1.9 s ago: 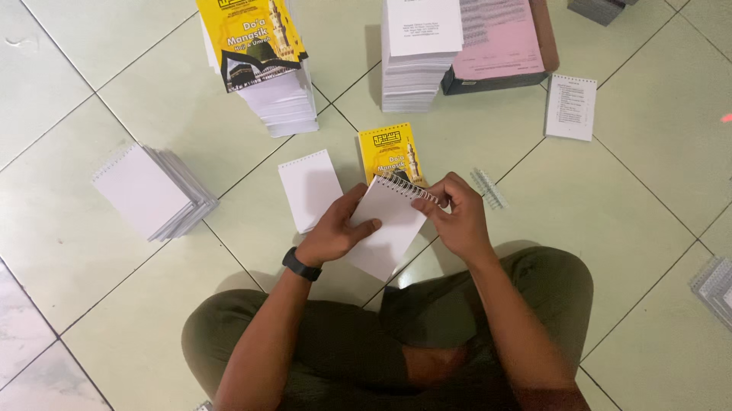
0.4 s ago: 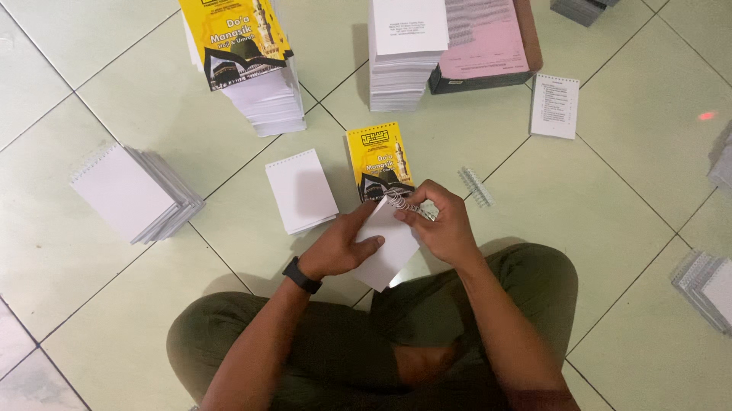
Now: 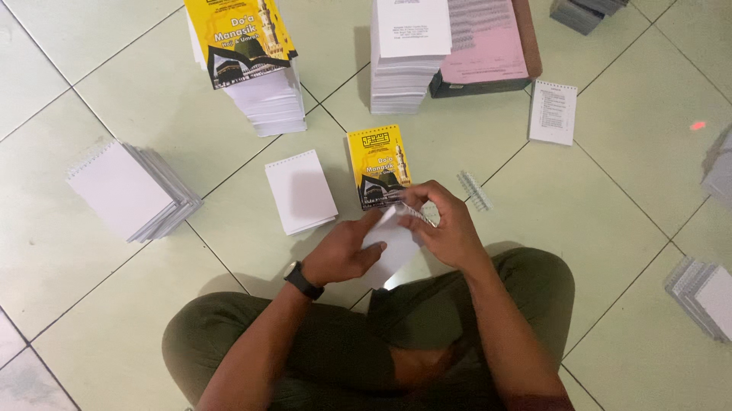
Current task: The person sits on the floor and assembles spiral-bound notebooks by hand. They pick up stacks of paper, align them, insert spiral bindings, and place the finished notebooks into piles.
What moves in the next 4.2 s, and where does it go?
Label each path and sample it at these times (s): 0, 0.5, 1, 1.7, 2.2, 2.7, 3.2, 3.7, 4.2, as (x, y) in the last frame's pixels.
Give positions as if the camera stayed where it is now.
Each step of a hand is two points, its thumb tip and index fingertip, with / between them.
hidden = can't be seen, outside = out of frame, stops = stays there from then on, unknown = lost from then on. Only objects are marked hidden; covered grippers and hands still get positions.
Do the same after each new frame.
white spiral-bound notebook: (389, 242) (392, 228) (399, 224) (400, 227) (391, 253) (381, 246) (368, 250) (360, 253) (348, 254)
left hand: (383, 245)/(387, 219) (379, 240)/(386, 219) (376, 235)/(389, 223) (375, 242)/(387, 226) (377, 256)/(383, 226) (375, 242)/(379, 202) (356, 247)/(364, 207) (352, 252)/(360, 210) (344, 252)/(345, 203)
right hand: (397, 216)/(404, 202) (398, 221)/(410, 211) (402, 230)/(414, 223) (418, 224)/(421, 203) (407, 226)/(409, 215) (403, 215)/(398, 207) (394, 220)/(394, 221) (388, 227)/(404, 222) (380, 228)/(386, 228)

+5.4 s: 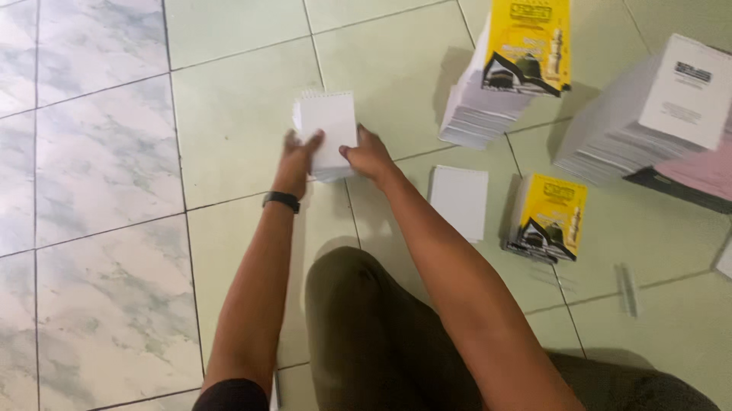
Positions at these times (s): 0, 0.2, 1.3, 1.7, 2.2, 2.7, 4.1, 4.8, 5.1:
small stack of yellow covers: (549, 217) (549, 217) (549, 217) (553, 221) (534, 202) stops
tall stack of white printed pages: (652, 112) (652, 112) (652, 112) (652, 112) (652, 112) (652, 112) (662, 212) (720, 252) (727, 238)
left hand: (333, 122)/(299, 124) (331, 139)/(305, 127) (556, 222)/(551, 224) (584, 196)/(555, 162) (544, 194)/(504, 169) (587, 99)/(570, 123) (646, 178)/(612, 205) (700, 202)/(657, 229) (700, 190)/(658, 214)
right hand: (334, 148)/(354, 126) (330, 147)/(345, 131) outside (588, 204)/(573, 214) (554, 199)/(546, 202) (607, 200)/(625, 181) (625, 281)/(625, 258) (661, 302)/(664, 289) (659, 300)/(655, 277)

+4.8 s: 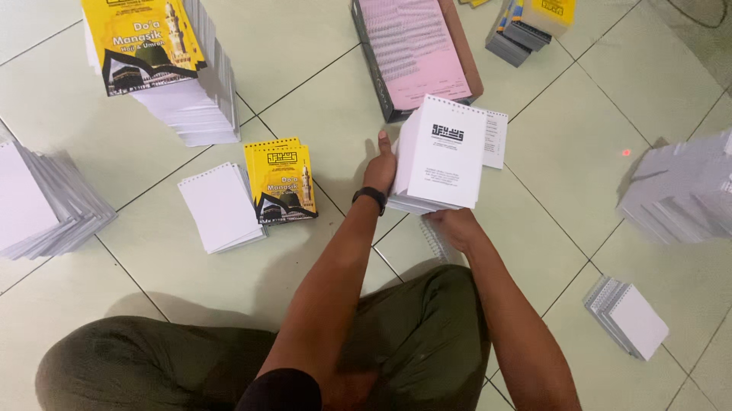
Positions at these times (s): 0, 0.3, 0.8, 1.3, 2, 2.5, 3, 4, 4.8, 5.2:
tall stack of white printed pages: (439, 155) (446, 140) (429, 115) (416, 111) (399, 112) stops
left hand: (383, 128)/(389, 158) (387, 116)/(389, 144) (372, 101)/(380, 130) (361, 98)/(370, 127) (332, 112)/(338, 123) (375, 153)/(398, 113) (375, 146)/(391, 103) (383, 149)/(388, 108) (376, 143)/(390, 107) (387, 137)/(390, 103)
right hand: (427, 214)/(432, 199) (437, 208)/(430, 190) (425, 185)/(415, 169) (420, 186)/(409, 171) (420, 187)/(432, 156) (399, 152)/(400, 106) (411, 143)/(398, 105) (424, 131)/(408, 109) stops

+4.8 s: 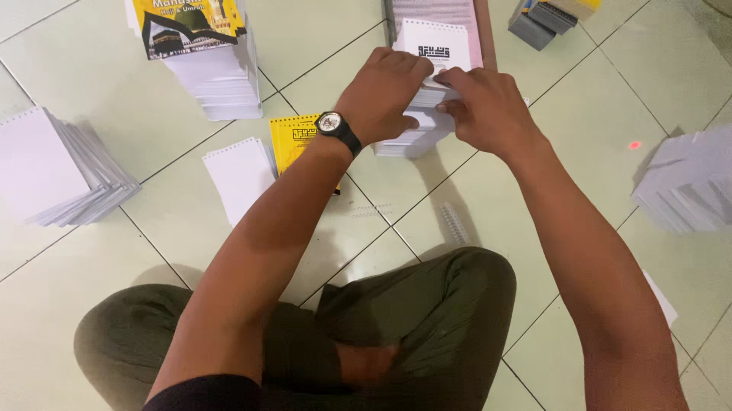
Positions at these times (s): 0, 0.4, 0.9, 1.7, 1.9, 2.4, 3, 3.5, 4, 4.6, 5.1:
left hand: (406, 119)/(424, 82) (418, 113)/(424, 78) (420, 107)/(432, 64) (416, 109)/(433, 67) (417, 110)/(434, 66) (418, 115)/(433, 67) (420, 114)/(435, 63) (419, 116)/(434, 62) (415, 117)/(435, 61) (418, 108)/(434, 62) (418, 115)/(438, 54)
right hand: (451, 105)/(441, 82) (451, 105)/(442, 82) (450, 108)/(444, 84) (448, 121)/(439, 80) stops

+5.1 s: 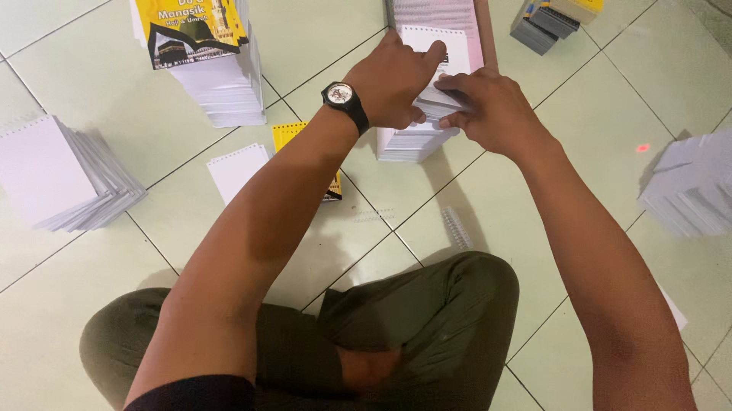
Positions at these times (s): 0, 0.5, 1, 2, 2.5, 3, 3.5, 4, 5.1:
block of white punched pages: hidden (433, 66) (468, 46) (389, 204) (368, 201) (422, 212) (479, 234) (475, 234) (465, 235)
thin bunch of white punched sheets: hidden hidden hidden hidden hidden (335, 234) (365, 186) (366, 112) (431, 88)
left hand: (417, 121)/(436, 61) (425, 112)/(426, 64) (414, 130)/(412, 108) (348, 181)/(354, 168) (309, 186)/(343, 169) (348, 223)/(357, 198) (383, 161)/(389, 139) (370, 99)/(364, 83) (420, 89)/(431, 86)
right hand: (446, 123)/(438, 84) (447, 119)/(441, 81) (482, 84)/(502, 67) (384, 245)/(414, 235) (370, 261)/(405, 233) (423, 247)/(448, 245) (491, 256)/(501, 257) (485, 251)/(492, 254) (476, 252)/(480, 249)

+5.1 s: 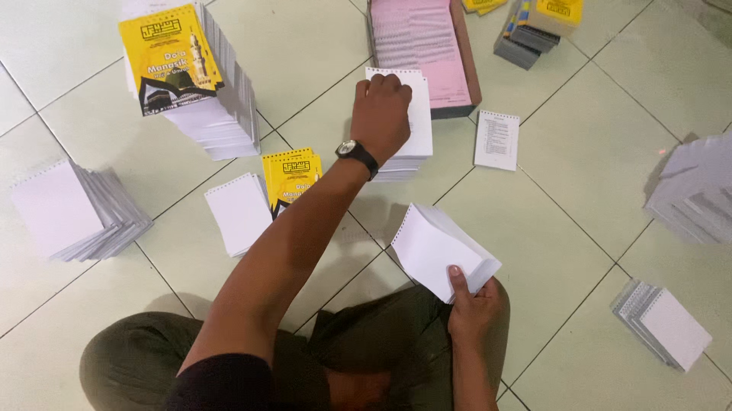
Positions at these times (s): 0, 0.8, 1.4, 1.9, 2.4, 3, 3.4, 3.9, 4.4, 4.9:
block of white punched pages: (444, 251) (322, 263) (322, 269) (314, 273) (322, 273) (319, 274) (314, 275) (244, 249) (223, 193) (223, 190)
loose white spiral binding wire: hidden (442, 249) (442, 249) (442, 249) (442, 249) (442, 249) (442, 249) (442, 249) (441, 195) (422, 215)
left hand: (389, 114)/(399, 110) (301, 276)/(289, 242) (301, 287)/(300, 257) (301, 285)/(300, 260) (304, 284)/(300, 263) (302, 285)/(301, 265) (285, 279)/(271, 275) (237, 249)/(234, 244) (215, 200)/(209, 197) (217, 199)/(212, 193)
right hand: (454, 268)/(461, 265) (340, 288)/(349, 260) (331, 286)/(347, 242) (320, 293)/(321, 256) (327, 304)/(360, 244) (340, 295)/(326, 253) (336, 293)/(331, 273) (347, 296)/(357, 254) (445, 203)/(454, 185) (413, 224)/(435, 205)

